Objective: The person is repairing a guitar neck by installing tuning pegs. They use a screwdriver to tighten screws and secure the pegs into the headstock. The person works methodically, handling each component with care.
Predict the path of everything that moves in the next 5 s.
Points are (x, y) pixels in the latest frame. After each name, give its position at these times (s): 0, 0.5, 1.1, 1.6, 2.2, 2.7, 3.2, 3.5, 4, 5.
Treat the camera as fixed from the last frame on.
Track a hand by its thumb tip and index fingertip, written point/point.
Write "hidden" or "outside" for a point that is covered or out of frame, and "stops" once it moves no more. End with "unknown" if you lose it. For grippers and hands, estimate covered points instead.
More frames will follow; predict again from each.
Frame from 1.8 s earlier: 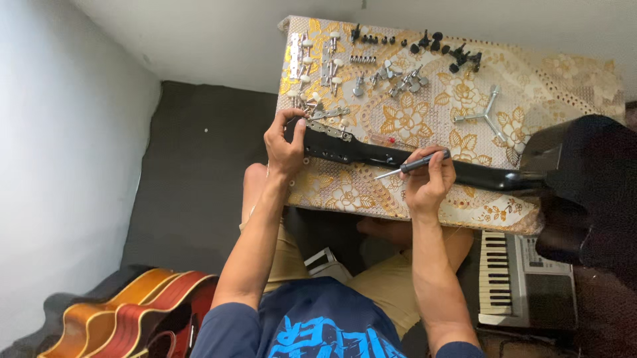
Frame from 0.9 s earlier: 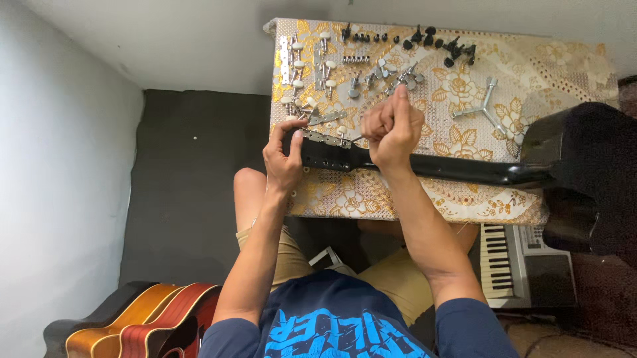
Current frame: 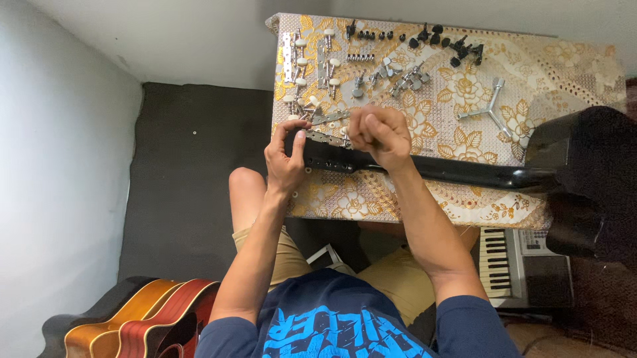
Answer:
black-handled screwdriver: (360, 136) (359, 138) (361, 139) (364, 141) (365, 144) (361, 140) (370, 138) (372, 143) stops
left hand: (300, 131)/(306, 123) (304, 131)/(300, 114) (335, 141)/(331, 136) (342, 141)/(352, 129) (348, 147)/(340, 143) (340, 145)/(339, 146) (340, 140)/(335, 140) (331, 133)/(326, 140) (342, 141)/(342, 140) (349, 140)/(347, 126)
right hand: (371, 115)/(371, 141) (374, 101)/(369, 137) (389, 106)/(367, 125) (395, 112)/(364, 136) (389, 112)/(366, 136) (386, 107)/(373, 142) (378, 115)/(377, 145) (370, 123)/(373, 151) (381, 118)/(370, 143) (373, 133)/(373, 106)

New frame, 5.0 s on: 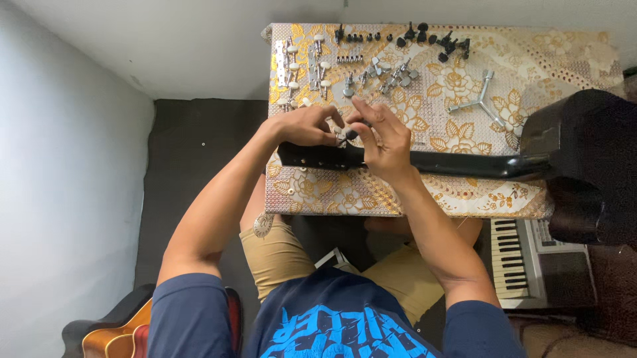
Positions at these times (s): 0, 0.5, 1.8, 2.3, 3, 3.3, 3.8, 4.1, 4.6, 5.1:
left hand: (340, 136)/(339, 124) (342, 146)/(345, 137) (342, 148)/(352, 125) (346, 151)/(349, 135) (342, 151)/(345, 139) (341, 149)/(345, 139) (347, 151)/(346, 137) stops
right hand: (357, 125)/(354, 99) (362, 125)/(357, 100) (357, 131)/(365, 121) (361, 127)/(368, 116) (356, 125)/(365, 119) (354, 125)/(365, 121) (355, 124)/(365, 122) (360, 125)/(362, 123) (352, 125)/(361, 121) (355, 126)/(371, 126)

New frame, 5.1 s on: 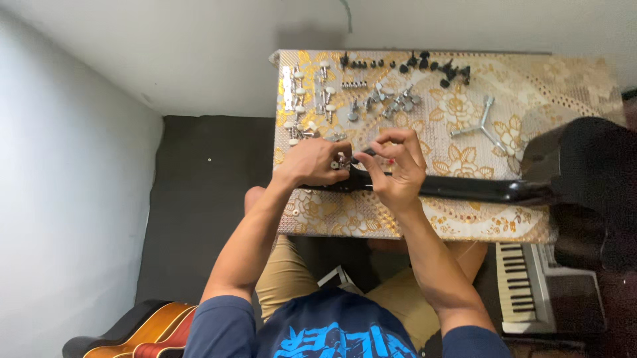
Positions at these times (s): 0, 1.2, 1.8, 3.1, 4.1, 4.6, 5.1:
right hand: (358, 151)/(373, 151) (362, 154)/(372, 146) (365, 148)/(368, 144) (364, 144)/(365, 139) stops

